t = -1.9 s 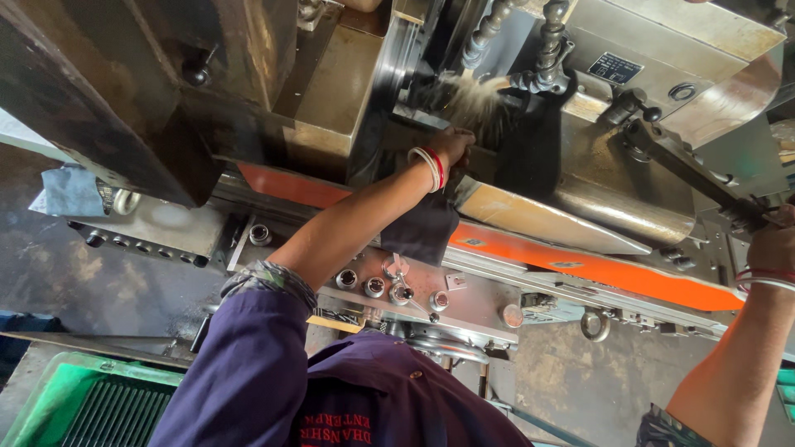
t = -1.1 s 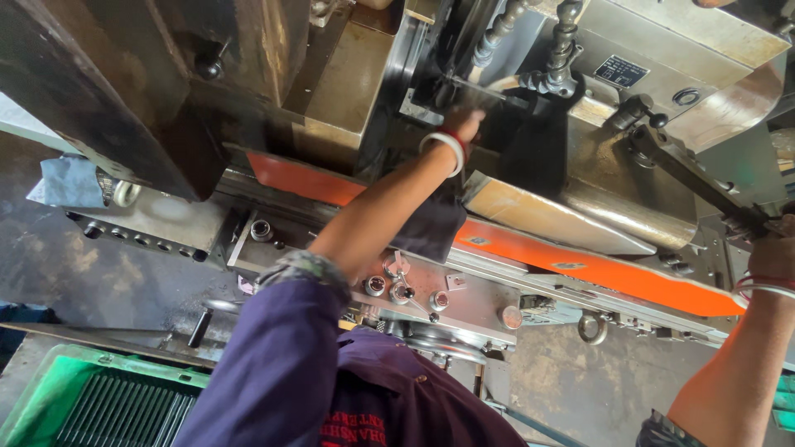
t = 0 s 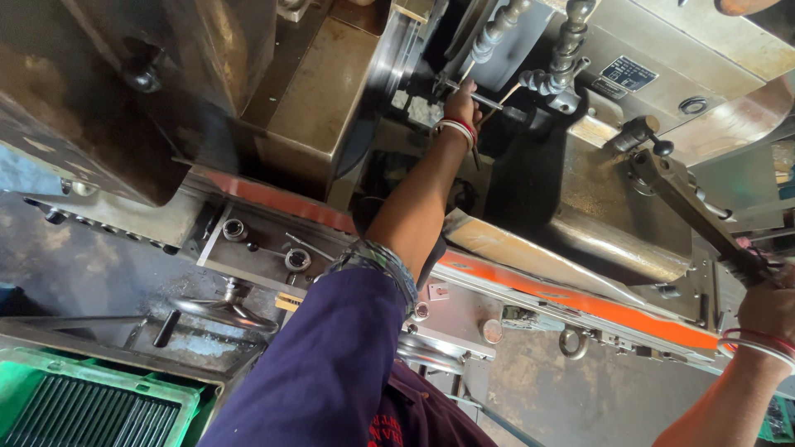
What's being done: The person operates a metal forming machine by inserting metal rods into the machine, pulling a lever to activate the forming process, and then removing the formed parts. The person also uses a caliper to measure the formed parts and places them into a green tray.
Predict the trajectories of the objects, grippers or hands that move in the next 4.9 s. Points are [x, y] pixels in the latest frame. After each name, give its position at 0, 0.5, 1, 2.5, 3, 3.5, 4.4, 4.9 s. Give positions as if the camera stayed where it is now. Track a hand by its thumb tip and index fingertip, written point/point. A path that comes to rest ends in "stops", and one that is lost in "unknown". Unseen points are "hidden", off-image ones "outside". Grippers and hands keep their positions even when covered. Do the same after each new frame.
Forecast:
slim steel rod: [481, 99] [481, 99] [468, 109] [487, 127] [317, 215] [101, 328] [36, 384] outside
slim steel rod: [475, 151] [474, 146] [484, 144] [469, 97] [469, 97] hidden hidden hidden
small metal clamp with pin: [446, 86] [444, 84] [442, 87] hidden hidden [61, 334] outside outside
left hand: [475, 67]/[480, 81] [458, 60]/[480, 77] [465, 61]/[471, 68] [480, 83]/[489, 81] [227, 224]/[225, 203] [87, 304]/[88, 328] outside outside
right hand: [781, 273]/[771, 286] [774, 275]/[782, 282] [752, 288]/[753, 296] unknown

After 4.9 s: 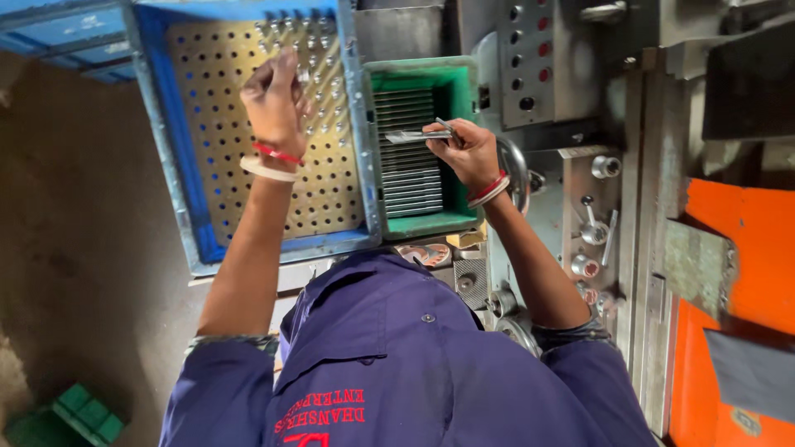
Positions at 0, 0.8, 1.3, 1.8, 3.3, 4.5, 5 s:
slim steel rod: hidden hidden [394, 152] [458, 191] [475, 236] outside outside
small metal clamp with pin: [265, 79] [325, 110] [362, 130] [441, 164] [464, 197] outside outside
left hand: [290, 55]/[295, 86] [343, 128]/[342, 134] [374, 123]/[364, 136] [455, 142]/[459, 156] [498, 208]/[487, 215] outside outside
right hand: [428, 142]/[427, 130] [391, 163]/[401, 160] [403, 179]/[406, 162] [465, 218]/[474, 225] [456, 259]/[464, 281] outside outside

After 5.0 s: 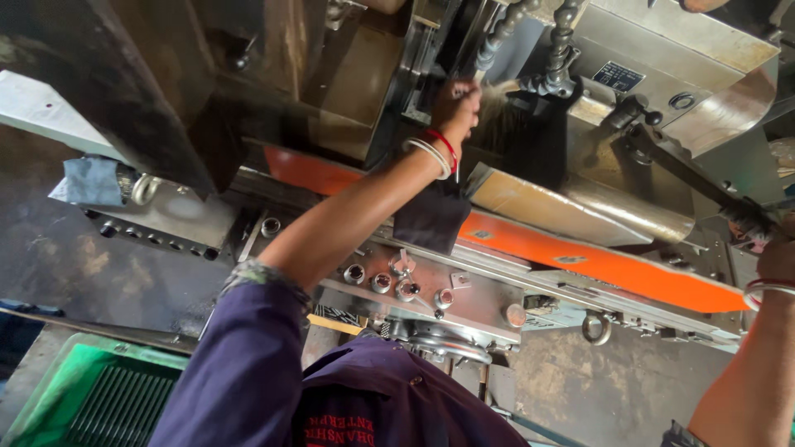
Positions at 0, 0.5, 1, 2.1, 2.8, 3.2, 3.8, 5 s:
slim steel rod: hidden hidden hidden [493, 92] [498, 96] [493, 95] [488, 102] [477, 103]
slim steel rod: [458, 159] [460, 179] hidden [486, 144] [485, 141] [486, 139] [493, 133] [486, 93]
small metal clamp with pin: hidden hidden hidden hidden [459, 86] [457, 85] [455, 85] [440, 102]
left hand: [485, 79]/[483, 84] [498, 133]/[499, 132] [495, 134]/[493, 132] [490, 74]/[495, 92] [485, 67]/[484, 84] [485, 65]/[486, 80] [460, 59]/[470, 64] [462, 75]/[465, 72]
right hand: [782, 213]/[772, 220] [781, 198]/[765, 206] [777, 203]/[770, 200] unknown

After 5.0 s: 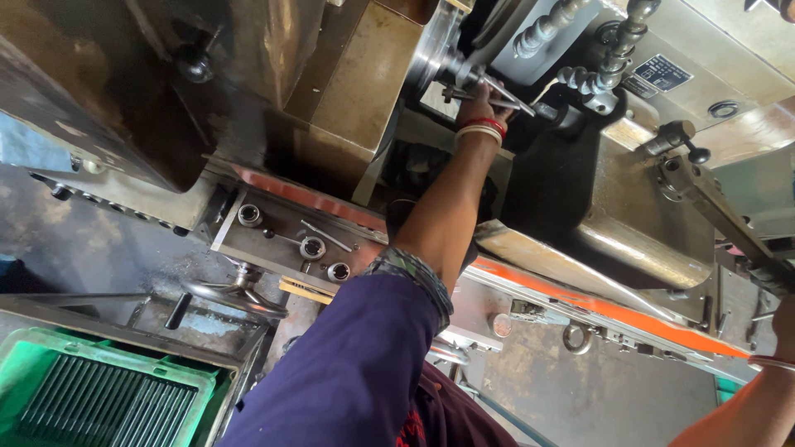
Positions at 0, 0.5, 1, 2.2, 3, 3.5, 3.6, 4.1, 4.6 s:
slim steel rod: [494, 102] [492, 113] [495, 99] [189, 199] [81, 339] outside outside hidden hidden
slim steel rod: [507, 96] [504, 108] [509, 91] [453, 138] hidden hidden hidden hidden hidden
small metal clamp with pin: [477, 76] [478, 87] [473, 73] [418, 112] hidden hidden hidden hidden hidden
small metal clamp with pin: [452, 94] [457, 101] [451, 93] hidden [44, 341] outside outside outside outside
left hand: [482, 67]/[485, 63] [484, 79]/[485, 78] [478, 63]/[479, 60] [176, 187]/[159, 170] [66, 321]/[88, 331] outside outside outside outside

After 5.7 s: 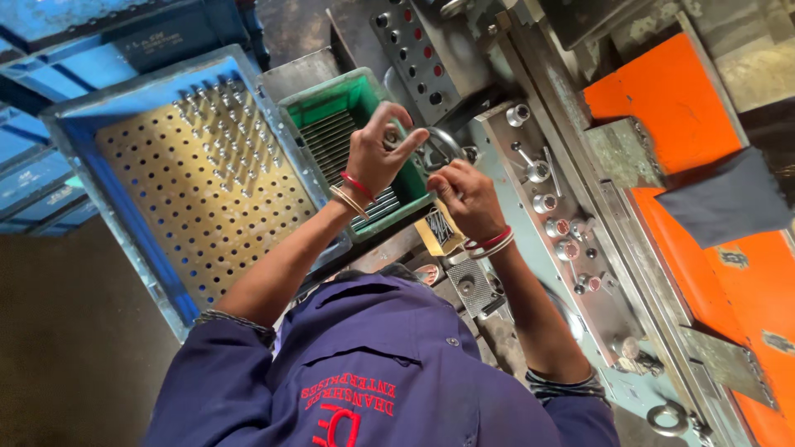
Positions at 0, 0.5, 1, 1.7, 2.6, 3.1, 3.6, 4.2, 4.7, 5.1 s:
slim steel rod: [422, 168] [374, 170] [329, 160] [277, 215] [251, 225] [369, 120] [559, 157] [750, 194] [764, 193] [776, 192]
small metal clamp with pin: [391, 135] [353, 153] [309, 146] [235, 178] [212, 183] [374, 63] [592, 97] outside hidden hidden
left hand: [418, 132]/[404, 128] [374, 143]/[375, 162] [323, 119]/[328, 142] [237, 156]/[236, 160] [216, 173]/[222, 172] [387, 60]/[390, 66] outside outside outside/[793, 194] outside
right hand: [430, 179]/[432, 181] [390, 179]/[388, 168] [356, 163]/[391, 184] [358, 172]/[360, 170] [433, 168]/[436, 163] [579, 357]/[582, 362] outside outside outside outside

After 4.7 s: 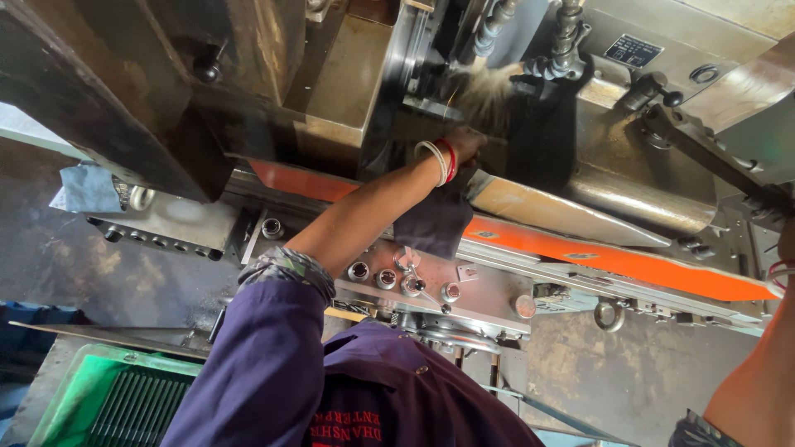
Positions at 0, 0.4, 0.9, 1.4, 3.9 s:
slim steel rod: hidden [492, 77] [505, 82] [500, 82] [500, 97]
slim steel rod: [474, 152] [483, 139] [493, 126] [487, 130] [494, 75]
left hand: [499, 127]/[496, 129] [504, 77]/[505, 88] [488, 47]/[491, 60] [484, 54]/[484, 70] [485, 56]/[487, 50]
right hand: [776, 214]/[773, 220] [791, 203]/[786, 215] outside outside [760, 231]/[790, 221]

